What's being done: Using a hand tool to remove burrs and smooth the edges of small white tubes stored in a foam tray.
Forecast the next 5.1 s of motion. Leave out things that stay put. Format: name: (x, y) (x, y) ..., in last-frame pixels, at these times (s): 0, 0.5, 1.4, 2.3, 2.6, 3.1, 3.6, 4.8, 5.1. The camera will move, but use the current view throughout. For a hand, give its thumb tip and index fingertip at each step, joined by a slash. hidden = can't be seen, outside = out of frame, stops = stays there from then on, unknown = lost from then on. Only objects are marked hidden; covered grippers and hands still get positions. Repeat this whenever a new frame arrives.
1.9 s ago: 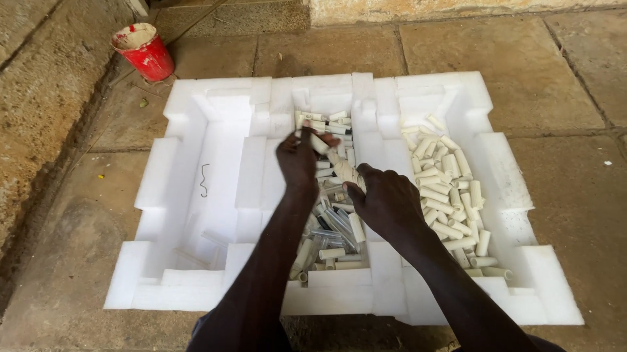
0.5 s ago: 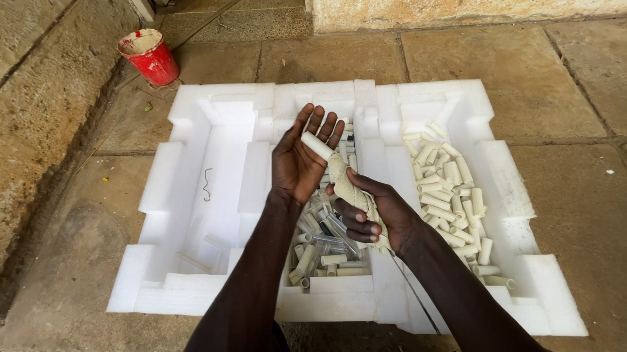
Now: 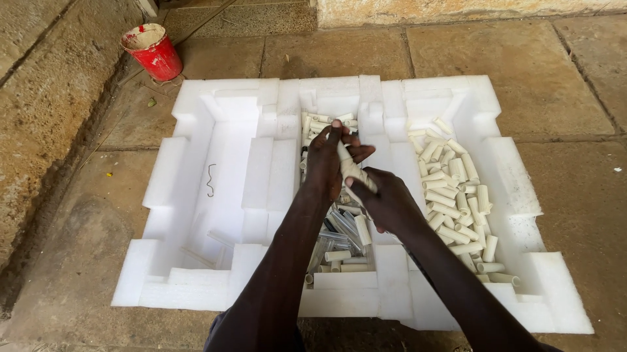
cloth-wrapped hacksaw blade tool: (364, 186) (363, 190) (434, 167) (377, 210) (358, 213) (332, 209) (336, 205) (377, 208) (369, 220)
small white tube: (342, 151) (333, 138) hidden hidden hidden hidden hidden hidden hidden
small white tube: hidden hidden hidden (313, 152) (306, 146) (289, 143) (306, 138) (310, 146) (321, 159)
left hand: (335, 121)/(347, 132) (346, 125)/(336, 136) (306, 194)/(311, 189) (298, 138)/(312, 146) (291, 126)/(307, 140) (270, 123)/(292, 127) (296, 127)/(316, 116) (321, 132)/(319, 138) (323, 132)/(329, 143)
right hand: (350, 183)/(351, 193) (360, 196)/(373, 200) (422, 137)/(415, 158) (356, 177)/(354, 198) (333, 183)/(330, 205) (313, 166)/(307, 203) (320, 164)/(311, 198) (353, 176)/(353, 198) (345, 189)/(342, 216)

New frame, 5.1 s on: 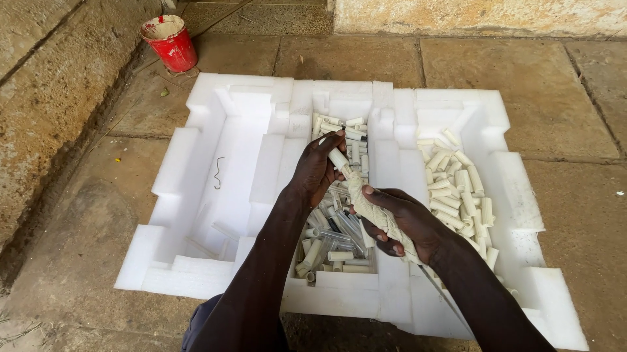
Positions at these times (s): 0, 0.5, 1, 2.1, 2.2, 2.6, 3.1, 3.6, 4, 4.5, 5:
cloth-wrapped hacksaw blade tool: (384, 221) (359, 187) (378, 188) (406, 194) (423, 187) (449, 189) (439, 174) (423, 166) (404, 166) (399, 176) (390, 180)
small white tube: (337, 158) (336, 153) (356, 159) (356, 154) (351, 163) hidden hidden hidden hidden hidden hidden
small white tube: hidden hidden hidden hidden hidden hidden hidden hidden hidden (320, 182) (345, 171)
left hand: (342, 133)/(346, 143) (344, 141)/(352, 150) (364, 144)/(359, 148) (358, 145)/(352, 147) (352, 149)/(351, 149) (414, 169)/(411, 171) (325, 176)/(325, 158) (323, 189)/(324, 172) (323, 179)/(326, 172) (323, 163)/(330, 162) (344, 158)/(351, 153)
right hand: (362, 189)/(357, 215) (351, 190)/(356, 199) (368, 188)/(382, 179) (398, 201)/(411, 205) (413, 189)/(422, 201) (435, 160)/(430, 181) (424, 157)/(423, 178) (411, 162)/(410, 181) (397, 167)/(400, 179) (388, 162)/(385, 178) (373, 162)/(372, 178)

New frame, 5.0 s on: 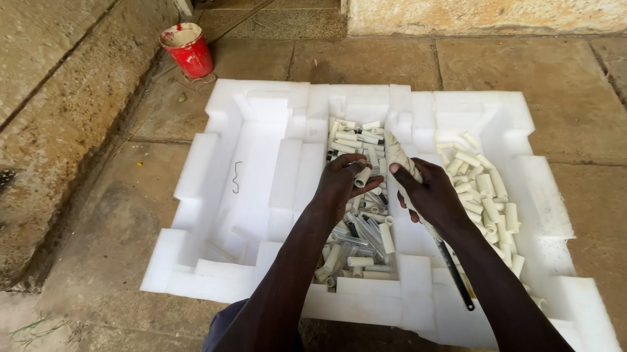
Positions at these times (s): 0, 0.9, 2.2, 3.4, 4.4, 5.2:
cloth-wrapped hacksaw blade tool: (409, 186) (397, 181) (405, 205) (390, 186) (373, 191) (418, 194)
small white tube: (362, 176) (367, 180) (367, 150) (377, 157) (351, 146) (364, 142)
left hand: (361, 163)/(368, 158) (362, 179)/(371, 172) (358, 135)/(378, 147) (377, 143)/(381, 159) (354, 133)/(363, 151) (373, 145)/(374, 135)
right hand: (393, 168)/(391, 184) (372, 175)/(377, 175) (385, 171)/(379, 196) (379, 185)/(389, 197) (367, 170)/(368, 184) (410, 182)/(411, 203)

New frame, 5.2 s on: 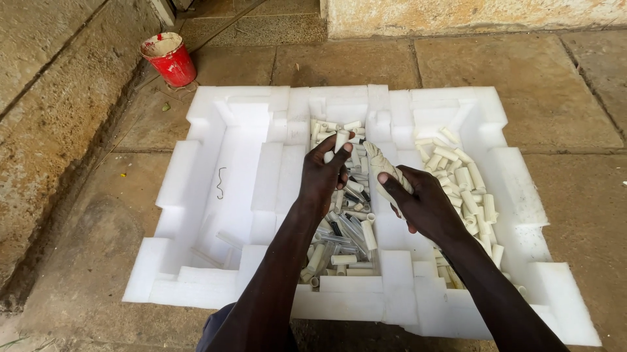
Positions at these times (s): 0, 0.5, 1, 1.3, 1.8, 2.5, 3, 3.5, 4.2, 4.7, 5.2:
cloth-wrapped hacksaw blade tool: (394, 191) (388, 202) (397, 206) (378, 185) (375, 187) (380, 207) (380, 204) (426, 212) (385, 207) (351, 201) (331, 206)
small white tube: (341, 142) (356, 165) (353, 141) (360, 160) (357, 163) (355, 155) (354, 155) (397, 185) hidden hidden hidden
small white tube: (329, 157) (333, 162) (337, 167) hidden hidden hidden hidden hidden (345, 160) (321, 151) (311, 156)
left hand: (349, 144)/(351, 135) (347, 165)/(364, 150) (349, 137)/(367, 132) (360, 148)/(360, 161) (356, 147)/(360, 165) (349, 142)/(366, 149) (352, 139)/(363, 153) (389, 167)/(397, 187) (343, 158)/(350, 143) (304, 134)/(319, 123) (315, 140)/(330, 143)
right hand: (385, 179)/(387, 200) (382, 191)/(388, 213) (380, 172)/(371, 201) (367, 184)/(382, 177) (364, 184)/(375, 187) (365, 176)/(353, 200) (361, 180)/(363, 192) (416, 188)/(413, 215) (380, 197)/(383, 220) (335, 174)/(328, 202) (318, 178)/(317, 197)

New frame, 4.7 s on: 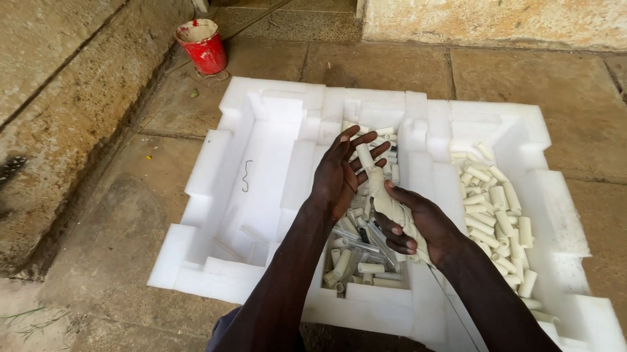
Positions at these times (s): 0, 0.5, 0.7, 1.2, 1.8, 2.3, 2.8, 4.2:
cloth-wrapped hacksaw blade tool: (397, 213) (371, 215) (392, 210) (401, 214) (418, 230) (419, 225) (432, 223) (478, 205)
small white tube: (365, 157) (355, 162) (364, 155) (386, 157) (362, 152) (397, 167) stops
left hand: (352, 139)/(366, 129) (362, 145)/(375, 150) (358, 141)/(385, 141) (386, 151)/(396, 150) (361, 137)/(366, 146) (399, 150)/(405, 172) (391, 144)/(424, 144) (409, 160)/(407, 157)
right hand: (383, 184)/(372, 210) (362, 185)/(357, 204) (377, 175)/(368, 204) (393, 180)/(394, 194) (403, 195)/(397, 220) (404, 189)/(395, 220) (421, 184)/(406, 213) (462, 209)/(471, 225)

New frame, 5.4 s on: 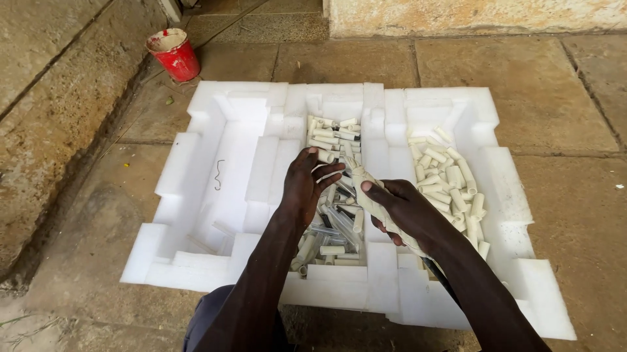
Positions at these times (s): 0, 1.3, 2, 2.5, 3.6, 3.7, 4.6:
cloth-wrapped hacksaw blade tool: (384, 215) (343, 201) (357, 191) (362, 210) (369, 180) (373, 201) (444, 191)
small white tube: (325, 156) (325, 154) (321, 150) (323, 151) (354, 154) (356, 148) (402, 171)
left hand: (316, 154)/(320, 149) (327, 136)/(342, 138) (306, 136)/(330, 143) (315, 134)/(331, 146) (357, 139)/(364, 147) (356, 134)/(372, 138) (404, 165)/(398, 165)
right hand: (364, 186)/(365, 211) (329, 174)/(336, 188) (346, 184)/(355, 187) (348, 179)/(348, 207) (356, 175)/(370, 180) (358, 171)/(362, 192) (434, 164)/(429, 187)

